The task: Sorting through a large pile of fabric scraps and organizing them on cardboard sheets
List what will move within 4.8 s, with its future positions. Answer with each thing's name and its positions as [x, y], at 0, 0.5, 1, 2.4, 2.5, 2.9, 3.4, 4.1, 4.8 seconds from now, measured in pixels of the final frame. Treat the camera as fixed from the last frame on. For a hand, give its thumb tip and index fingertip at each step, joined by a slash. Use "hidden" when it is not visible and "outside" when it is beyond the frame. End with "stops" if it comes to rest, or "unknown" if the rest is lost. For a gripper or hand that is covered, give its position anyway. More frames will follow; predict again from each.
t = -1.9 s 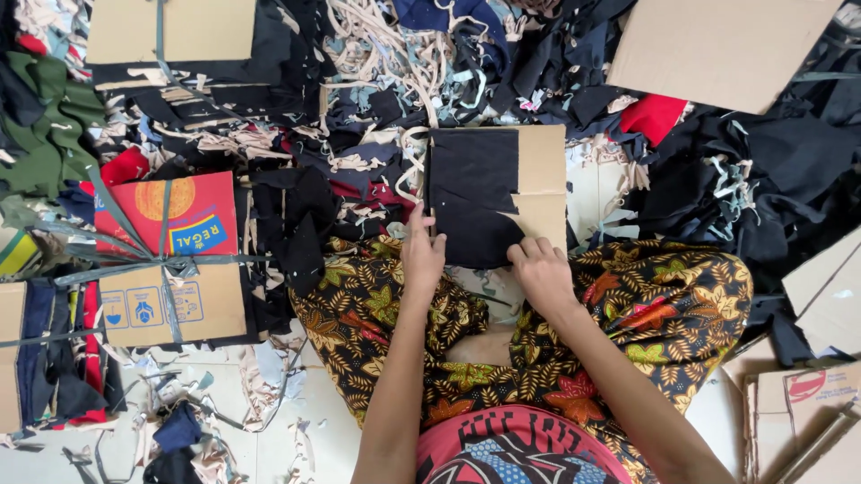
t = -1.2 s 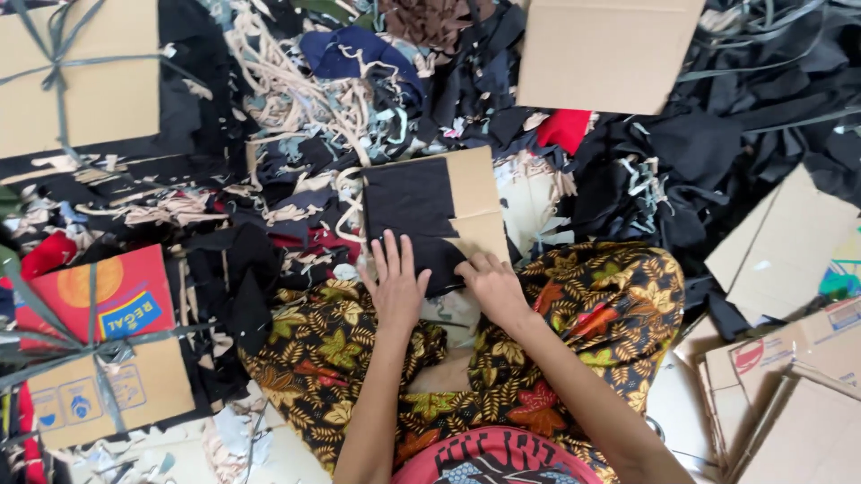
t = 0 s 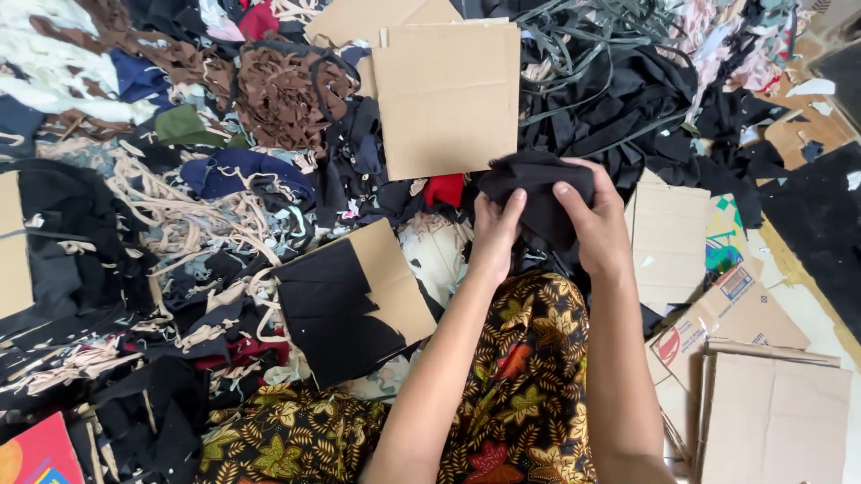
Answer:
black fabric piece: [538, 192] [492, 244] [317, 347] [272, 382] [283, 386] [264, 400] [252, 430] [226, 324] [317, 278]
black fabric piece: [538, 196] [517, 224] [392, 310] [376, 337] [385, 345] [388, 348] [395, 364] [347, 370] [362, 348]
left hand: [533, 178]/[498, 173] [499, 213]/[495, 195] [378, 308]/[377, 291] [373, 331]/[363, 310] [355, 328]/[364, 311] [380, 340]/[380, 318] [388, 347]/[393, 332] [333, 353]/[342, 337] [347, 319]/[349, 293]
right hand: [558, 183]/[567, 156] [546, 222]/[555, 191] [410, 295]/[434, 249] [380, 319]/[385, 311] [386, 305]/[386, 305] [368, 321]/[371, 290] [383, 353]/[377, 347] [349, 257]/[322, 243] [399, 288]/[395, 269]

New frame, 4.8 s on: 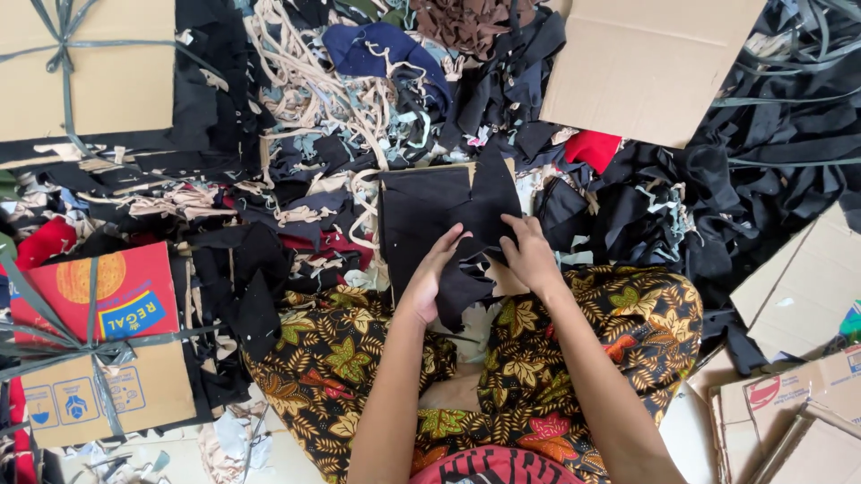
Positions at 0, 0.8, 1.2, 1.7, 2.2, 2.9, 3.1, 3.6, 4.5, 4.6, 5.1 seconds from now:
black fabric piece: [460, 285] [461, 267] [462, 266] [453, 270] [440, 274] [477, 249] [478, 246] [494, 225] [541, 224] [534, 228] [553, 297]
left hand: [457, 251]/[461, 225] [455, 240]/[467, 218] [454, 234]/[464, 212] [447, 223]/[459, 199] [421, 233]/[436, 209] [473, 235]/[449, 210] [476, 237]/[442, 213] [470, 238]/[463, 203] [509, 211]/[492, 173] [495, 206]/[473, 178] [536, 301]/[555, 268]
right hand: [504, 237]/[504, 216] [491, 175]/[495, 167] [489, 162]/[483, 156] [513, 259]/[524, 229] [520, 256]/[512, 246] [512, 226]/[511, 222] [499, 233]/[508, 227] [491, 241]/[498, 200] [558, 241]/[560, 226] [554, 245]/[561, 228] [587, 299]/[627, 256]

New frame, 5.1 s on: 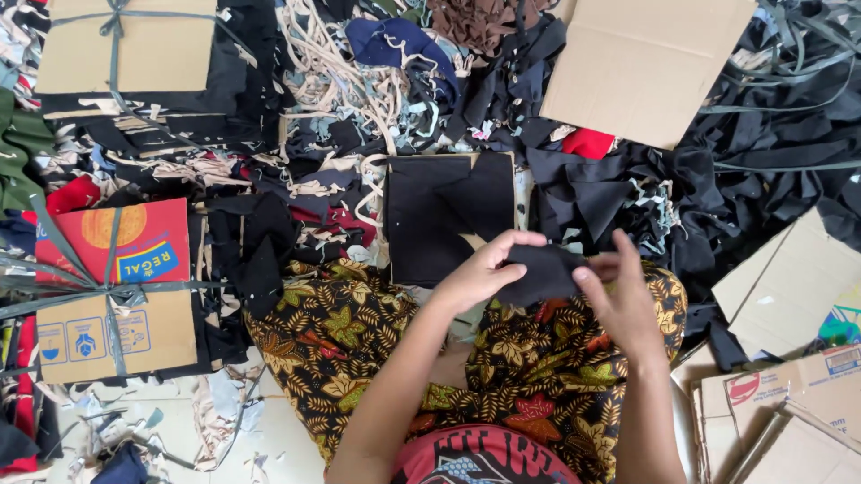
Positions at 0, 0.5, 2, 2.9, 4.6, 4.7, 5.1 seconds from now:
black fabric piece: [545, 273] [475, 260] [476, 243] [465, 236] stops
tangle of brown fabric strips: [484, 21] [484, 21] [484, 21] [484, 21] outside outside outside
left hand: [528, 271]/[547, 240] [446, 248]/[454, 229] [456, 254]/[441, 252] [478, 234]/[466, 196] outside outside outside
right hand: [576, 271]/[615, 235] [510, 274]/[508, 273] [519, 258]/[526, 261] [481, 240]/[481, 229] outside unknown

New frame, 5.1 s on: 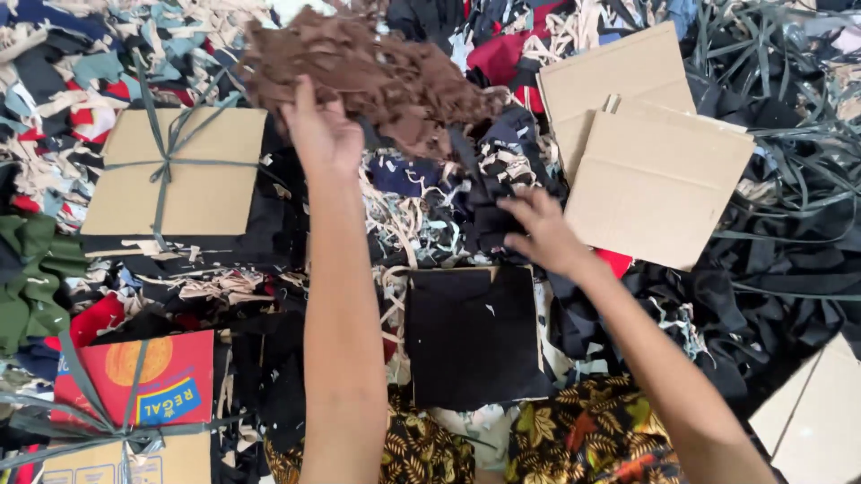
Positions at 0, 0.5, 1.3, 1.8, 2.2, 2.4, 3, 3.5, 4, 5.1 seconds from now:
tangle of brown fabric strips: [363, 81] [374, 116] [524, 55] [471, 90] stops
tangle of beige fabric strips: [390, 226] [390, 226] [390, 226] [354, 197] [390, 192] [398, 182] [361, 198] [323, 244] stops
stack of plain cardboard sheets: [657, 184] [657, 184] [657, 184] [657, 184] [657, 184] [657, 184] [691, 149] [716, 171] stops
crumpled dark fabric: [500, 195] [500, 195] [500, 195] [500, 195] [500, 195] [500, 195] [609, 130] [597, 171] [536, 169] [512, 201]
left hand: [315, 82]/[296, 75] [384, 208]/[365, 188] [485, 124]/[465, 87] [375, 267]/[365, 243] [339, 289]/[345, 256] [354, 260]/[351, 229] [448, 176]/[466, 157] [466, 205]/[456, 198] [488, 188]/[472, 184] [519, 256]/[520, 242]
right hand: [505, 230]/[501, 190] [385, 185]/[387, 168] [574, 47]/[575, 40] [404, 207]/[387, 188] [458, 152]/[461, 153] [480, 143]/[468, 140] [564, 168]/[561, 145] [556, 220]/[552, 198] [443, 189]/[432, 155] [516, 237]/[520, 172]

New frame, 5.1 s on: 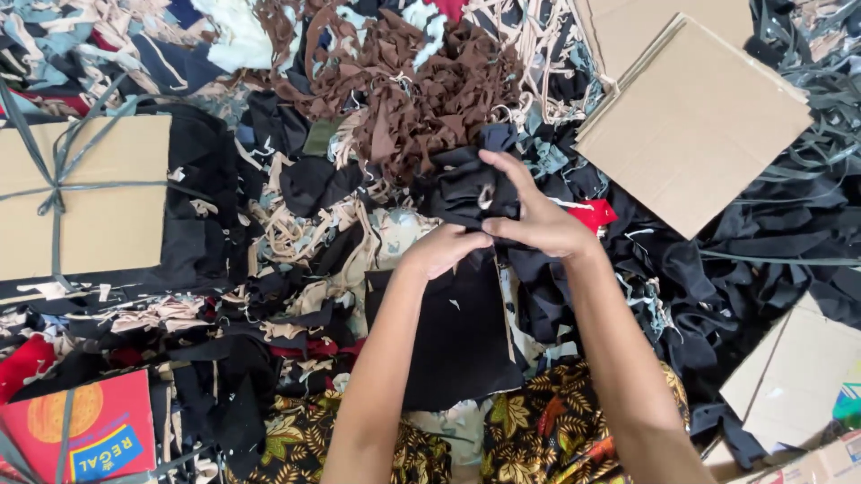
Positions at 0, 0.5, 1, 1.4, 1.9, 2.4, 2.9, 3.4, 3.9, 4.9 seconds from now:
tangle of brown fabric strips: [410, 94] [308, 68] [285, 124] [272, 122] [294, 148] stops
bunch of mixed fabric scraps: [538, 67] [538, 67] [538, 67] [517, 95] [478, 97] [468, 111] [604, 40] [507, 285] [428, 392] [390, 401]
maroon fabric piece: [451, 7] [451, 7] [451, 7] [451, 7] [451, 7] [451, 7] outside [470, 182] [419, 330] [429, 362]
crumpled dark fabric: [474, 186] [409, 34] hidden hidden hidden hidden hidden hidden hidden hidden
left hand: [489, 241]/[490, 226] [339, 96]/[287, 50] [361, 188]/[353, 139] [306, 185]/[324, 147] [426, 201]/[428, 192] [424, 179]/[415, 153] [460, 159]/[459, 166] [389, 243]/[483, 259] [411, 332]/[404, 334] [365, 315]/[373, 282]
right hand: [480, 227]/[479, 154] [462, 63]/[438, 15] [378, 261]/[362, 240] [521, 145]/[528, 153] [437, 193]/[455, 183] [489, 142]/[486, 104] outside [541, 194]/[535, 173] [473, 307]/[459, 288] [441, 370]/[434, 362]

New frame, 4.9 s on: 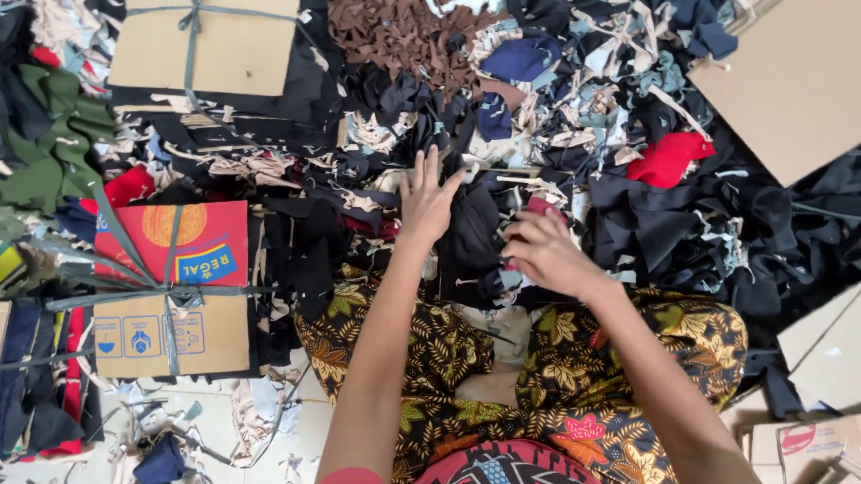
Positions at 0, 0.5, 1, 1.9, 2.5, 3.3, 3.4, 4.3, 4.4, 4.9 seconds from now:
bunch of mixed fabric scraps: [495, 242] [503, 240] [520, 229] [514, 240] [520, 251] [519, 249] [520, 248] [536, 245] [537, 242] [530, 243]
maroon fabric piece: [541, 210] [561, 237] [561, 237] [561, 237] [573, 197] [575, 183] [621, 189] stops
left hand: [444, 203]/[459, 171] [459, 181]/[448, 164] [443, 119]/[456, 134] [484, 252]/[497, 221] [471, 203]/[460, 203] [495, 239]/[502, 205] [489, 240]/[500, 208] [506, 247]/[512, 215] [521, 267]/[517, 206] [527, 287]/[520, 212]
right hand: [512, 262]/[506, 254] [511, 242]/[517, 188] [533, 197]/[517, 185] [523, 262]/[524, 188] [533, 191]/[535, 180] [539, 206]/[555, 185] [526, 223]/[534, 197] [514, 280]/[501, 276] [540, 261]/[524, 253] [578, 209]/[575, 205]

